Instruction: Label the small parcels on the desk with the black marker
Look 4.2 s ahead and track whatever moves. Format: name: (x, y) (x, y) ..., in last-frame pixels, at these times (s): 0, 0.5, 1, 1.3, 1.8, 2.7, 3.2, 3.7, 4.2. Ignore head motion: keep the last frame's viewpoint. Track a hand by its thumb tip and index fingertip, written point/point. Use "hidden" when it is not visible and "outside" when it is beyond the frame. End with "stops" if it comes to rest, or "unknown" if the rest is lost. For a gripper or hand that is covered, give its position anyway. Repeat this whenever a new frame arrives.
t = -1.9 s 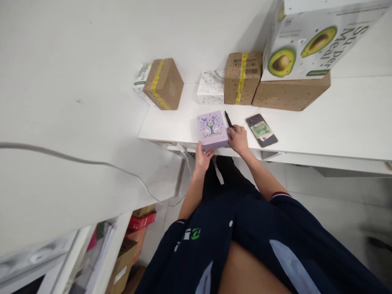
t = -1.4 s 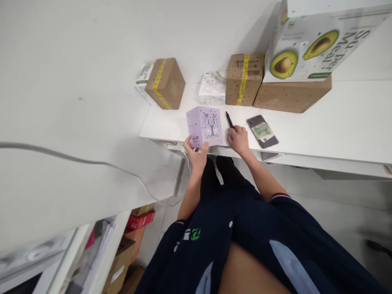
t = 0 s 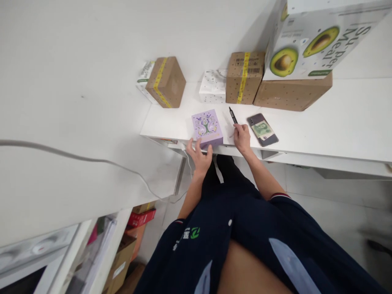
purple patterned box: (207, 128) (206, 120) (206, 120) (204, 118) (201, 118) (201, 116) (201, 117) (205, 119) (205, 120)
black marker: (233, 117) (239, 107) (228, 112) (218, 112) (221, 112) (217, 115) (217, 114) (241, 111) (229, 124)
left hand: (209, 145)/(200, 139) (211, 134)/(208, 130) (209, 133)/(206, 129) stops
right hand: (237, 129)/(233, 125) (236, 124)/(239, 108) (235, 103)/(228, 108) (209, 109)/(215, 112) (208, 111)/(211, 116) (206, 117)/(209, 122) (205, 116)/(209, 121) (231, 112)/(232, 118) (229, 124)/(235, 121)

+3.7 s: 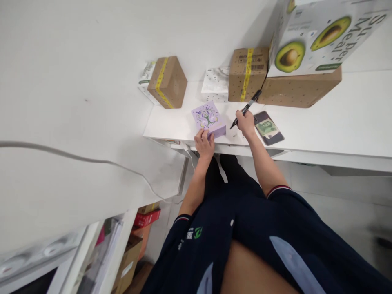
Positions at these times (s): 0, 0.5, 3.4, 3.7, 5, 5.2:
purple patterned box: (208, 119) (209, 120) (203, 116) (209, 120) (211, 79) (216, 72)
black marker: (246, 109) (232, 123) stops
smartphone with banknote in its case: (268, 128) (268, 128) (223, 137) (252, 125) (262, 131) (262, 131)
left hand: (212, 134)/(208, 131) (213, 134)/(208, 131) (213, 135)/(209, 131) (213, 135)/(209, 131) (197, 85)/(200, 82) (203, 87)/(200, 82)
right hand: (235, 111)/(236, 116) (233, 123)/(239, 120) (229, 129)/(214, 129) (249, 131)/(256, 120) (214, 100)/(218, 88) (207, 121)/(206, 113)

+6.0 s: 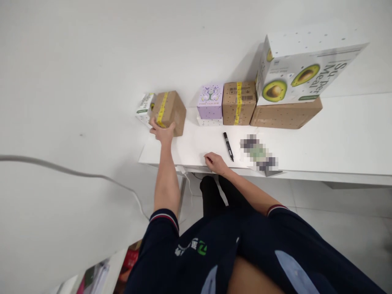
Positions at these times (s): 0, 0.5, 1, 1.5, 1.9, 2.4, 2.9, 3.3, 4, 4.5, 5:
black marker: (228, 146) (228, 146) (228, 146) (228, 146) (228, 146) (228, 146) (228, 146) (228, 146) (227, 144) (232, 143) (205, 126)
plain brown parcel with yellow tape: (168, 113) (195, 148) (192, 154) (191, 155) (195, 153) (196, 156) (196, 154) (190, 150) (193, 149) (197, 147) (199, 147)
left hand: (175, 127)/(155, 122) (207, 169)/(182, 164) (197, 177)/(192, 168) (179, 175)/(180, 167) (185, 176)/(190, 173) (189, 175)/(185, 177) (188, 173)/(185, 170) (205, 171)/(188, 166) (217, 165)/(199, 157) (217, 162)/(203, 151) (216, 157)/(207, 151)
right hand: (207, 159)/(203, 159) (213, 152)/(211, 152) (210, 159)/(206, 152) (202, 161)/(199, 151) (211, 158)/(206, 149) (218, 159)/(212, 160) (214, 159)/(212, 155) (215, 164)/(212, 164) (227, 150)/(232, 146) (231, 144)/(233, 147) (191, 122)/(194, 129)

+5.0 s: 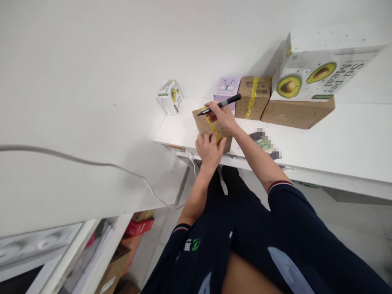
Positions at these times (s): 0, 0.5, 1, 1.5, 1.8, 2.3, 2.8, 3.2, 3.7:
black marker: (220, 105) (223, 108) (221, 107) (218, 109) (219, 108) (220, 108) (239, 125) (230, 133) hidden
left hand: (224, 138)/(217, 133) (217, 136)/(215, 131) stops
right hand: (208, 101)/(209, 109) (208, 110)/(210, 110) (209, 115)/(210, 119) (206, 116)/(209, 120) (207, 116)/(210, 119) (208, 114)/(211, 118) (233, 130)/(236, 133) (232, 138)/(238, 136) (256, 149)/(264, 141)

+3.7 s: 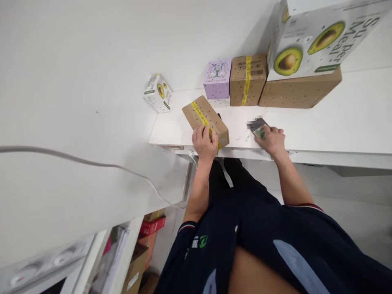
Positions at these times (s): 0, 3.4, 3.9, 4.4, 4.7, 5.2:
smartphone with banknote in its case: (261, 131) (195, 131) (197, 132) (213, 128) (251, 117) (262, 129)
plain brown parcel with yellow tape: (206, 122) hidden (212, 116) (208, 120) (206, 123) (206, 123)
right hand: (256, 138)/(264, 128) (204, 123)/(189, 129) (203, 123)/(188, 127) (220, 117)/(203, 124) (251, 121)/(249, 113) (259, 135)/(266, 125)

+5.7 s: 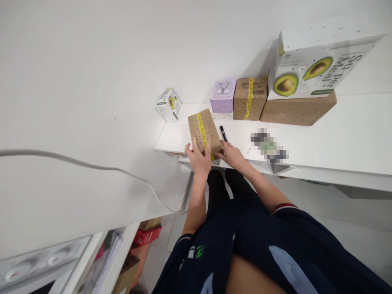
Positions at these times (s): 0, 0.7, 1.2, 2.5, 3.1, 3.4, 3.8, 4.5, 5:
black marker: (224, 135) (215, 129) (212, 127) (237, 135) stops
plain brown parcel with yellow tape: (205, 133) (198, 104) stops
small white avocado-print box: (168, 105) (168, 105) (168, 100) (207, 143) (211, 152) (210, 153) (211, 152) (208, 149) (198, 146)
left hand: (207, 145)/(194, 138) (190, 119)/(184, 106) (170, 108)/(159, 103) (204, 153)/(188, 143) (199, 168)/(199, 164) (202, 164)/(199, 163) (209, 173)/(200, 166) (203, 162)/(198, 161) (214, 157)/(204, 150)
right hand: (216, 153)/(219, 142) (217, 145)/(218, 137) (221, 144)/(218, 140) (228, 129)/(224, 129) (230, 154)/(232, 155) (230, 154)/(229, 150) (229, 155)/(228, 149) (229, 147)/(228, 143) (221, 156)/(222, 154)

